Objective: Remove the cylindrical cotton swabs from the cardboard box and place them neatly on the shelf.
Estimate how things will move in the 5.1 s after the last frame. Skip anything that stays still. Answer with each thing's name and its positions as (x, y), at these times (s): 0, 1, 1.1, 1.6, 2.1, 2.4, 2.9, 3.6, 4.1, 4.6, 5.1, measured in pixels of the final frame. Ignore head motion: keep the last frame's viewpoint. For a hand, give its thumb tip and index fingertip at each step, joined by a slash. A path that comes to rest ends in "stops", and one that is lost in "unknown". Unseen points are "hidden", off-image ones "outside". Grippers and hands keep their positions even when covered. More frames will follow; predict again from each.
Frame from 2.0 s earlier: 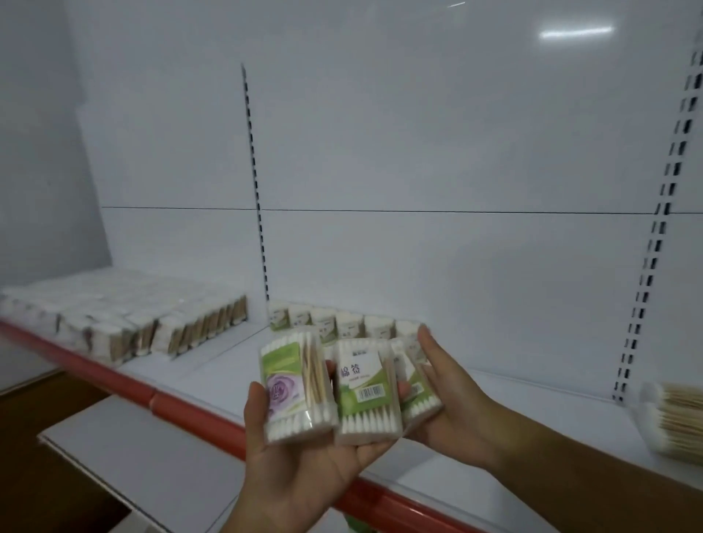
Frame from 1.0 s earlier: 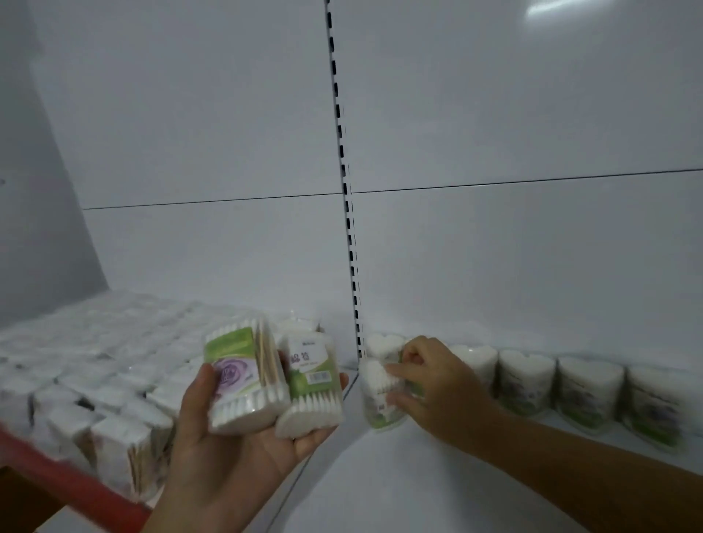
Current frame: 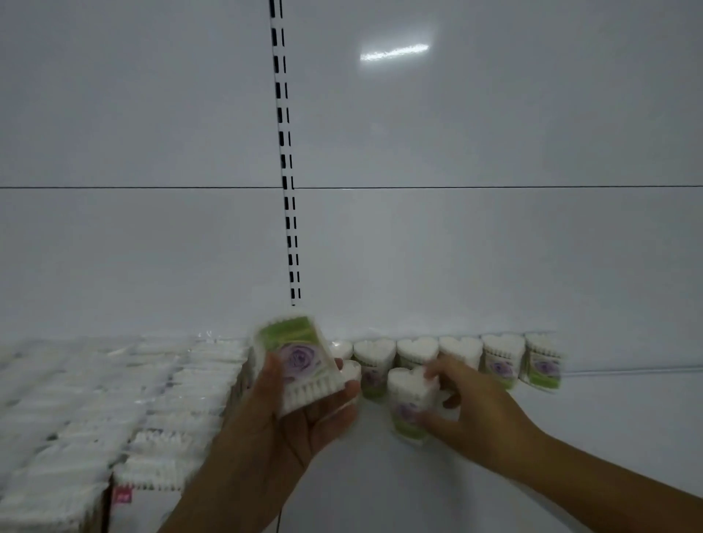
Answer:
heart-shaped cotton swab tub: (412, 403) (402, 391) (399, 393) (392, 387) stops
heart-shaped cotton swab tub: (298, 363) (524, 385) (498, 392) (485, 384) (460, 380) (441, 388) (428, 389) hidden hidden hidden hidden
left hand: (277, 386)/(329, 351) (419, 418)/(404, 328) (400, 415)/(397, 339) (398, 409)/(384, 329) (351, 403)/(346, 334) (406, 397)/(395, 337) (392, 385)/(399, 344) outside outside outside outside
right hand: (408, 417)/(420, 380) (443, 417)/(461, 363) (434, 425)/(445, 368) (445, 407)/(452, 363) (443, 413)/(451, 360) (441, 413)/(444, 359) (437, 413)/(443, 354) outside outside outside outside

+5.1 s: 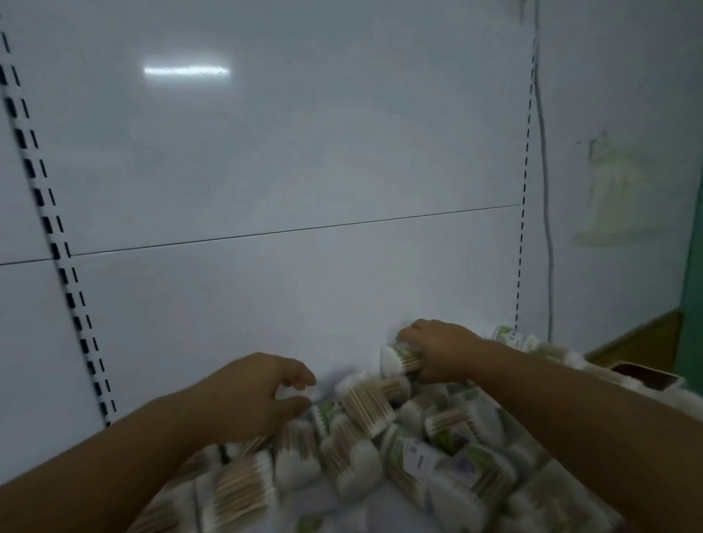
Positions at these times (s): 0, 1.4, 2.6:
heart-shaped cotton swab tub: (403, 359) (286, 350) hidden
left hand: (311, 394)/(321, 382) (281, 341)/(323, 329) unknown
right hand: (409, 374)/(398, 338) (320, 360)/(298, 327) (38, 443)/(56, 488)

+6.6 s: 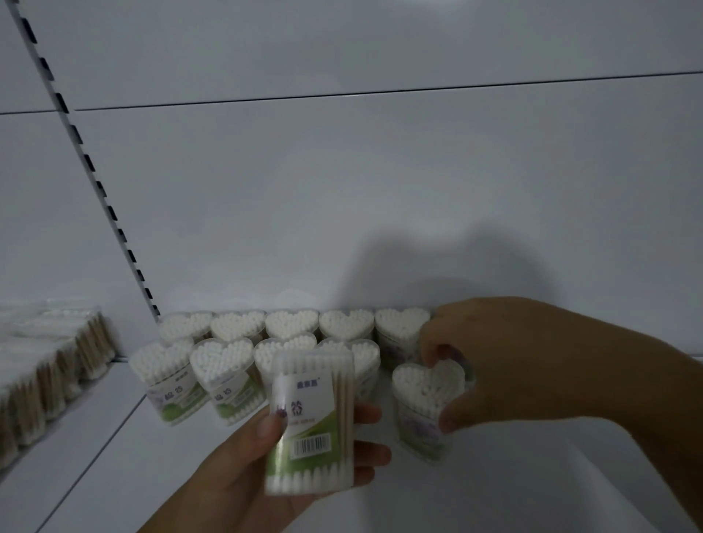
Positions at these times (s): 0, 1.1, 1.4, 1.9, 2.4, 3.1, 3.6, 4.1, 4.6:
heart-shaped cotton swab tub: (311, 421) (492, 379) (478, 372) stops
heart-shaped cotton swab tub: (426, 408) (423, 374) (425, 371) hidden hidden hidden (416, 369) stops
left hand: (328, 388)/(360, 411) (439, 411)/(424, 304) (450, 408)/(428, 320) outside outside outside unknown
right hand: (424, 433)/(419, 364) (491, 393)/(512, 338) (475, 404)/(479, 325) outside outside outside outside outside outside

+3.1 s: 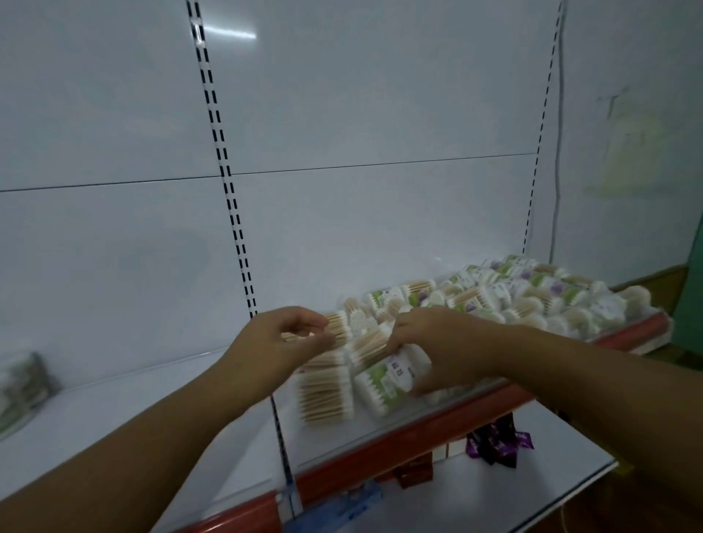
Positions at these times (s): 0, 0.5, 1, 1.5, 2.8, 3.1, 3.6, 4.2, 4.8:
heart-shaped cotton swab tub: (391, 379) (308, 356) (217, 371) (175, 383) outside hidden hidden outside outside
heart-shaped cotton swab tub: (325, 395) (325, 395) (310, 394) (272, 351) outside hidden hidden outside outside
heart-shaped cotton swab tub: hidden hidden hidden (315, 382) outside outside outside outside outside
left hand: (333, 334)/(331, 326) (313, 349)/(320, 331) (221, 353)/(236, 357) (158, 382)/(209, 372) outside unknown
right hand: (401, 389)/(381, 346) (326, 364)/(299, 306) (333, 416)/(308, 397) (279, 328)/(284, 353) outside outside outside outside outside

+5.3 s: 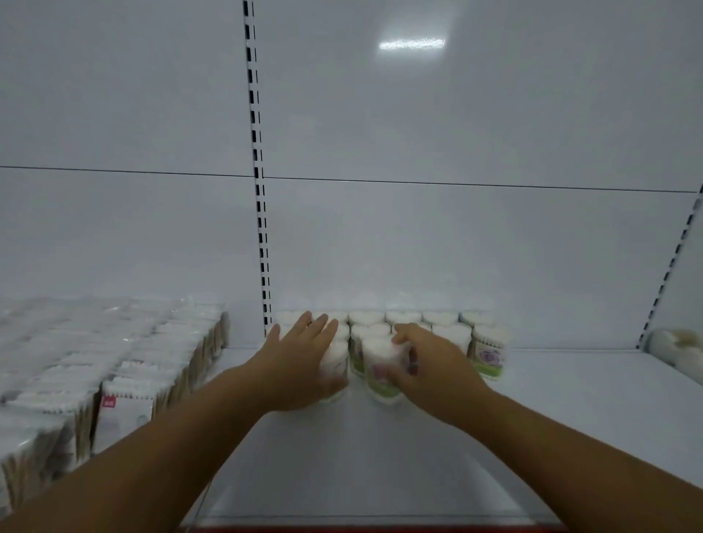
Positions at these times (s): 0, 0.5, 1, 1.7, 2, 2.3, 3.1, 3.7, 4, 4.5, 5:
heart-shaped cotton swab tub: (386, 367) (365, 362) stops
left hand: (346, 375)/(335, 316) (395, 326)/(383, 288) outside outside outside outside outside outside outside outside outside
right hand: (378, 369)/(391, 344) (453, 359)/(449, 336) outside outside outside outside outside outside outside outside outside

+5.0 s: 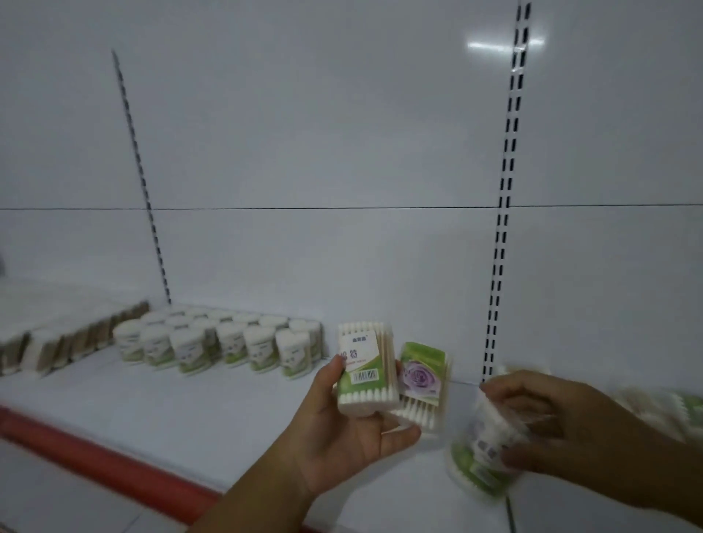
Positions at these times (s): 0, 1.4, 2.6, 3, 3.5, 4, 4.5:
heart-shaped cotton swab tub: (366, 368) (109, 331) (118, 297) (147, 327) (246, 358) (247, 371) hidden
heart-shaped cotton swab tub: (420, 385) (139, 344) (233, 359) (234, 358) (234, 356) (216, 364) hidden
heart-shaped cotton swab tub: (491, 445) hidden (107, 312) (107, 312) hidden hidden hidden
left hand: (362, 376)/(408, 379) (133, 322)/(175, 322) (120, 304)/(184, 311) (164, 373)/(194, 343) (247, 370)/(270, 323) (266, 342)/(305, 302) outside/(643, 468)
right hand: (501, 469)/(483, 409) (128, 313)/(157, 315) (223, 389)/(252, 373) (154, 339)/(187, 321) (251, 365)/(284, 340) (330, 383)/(379, 333) outside

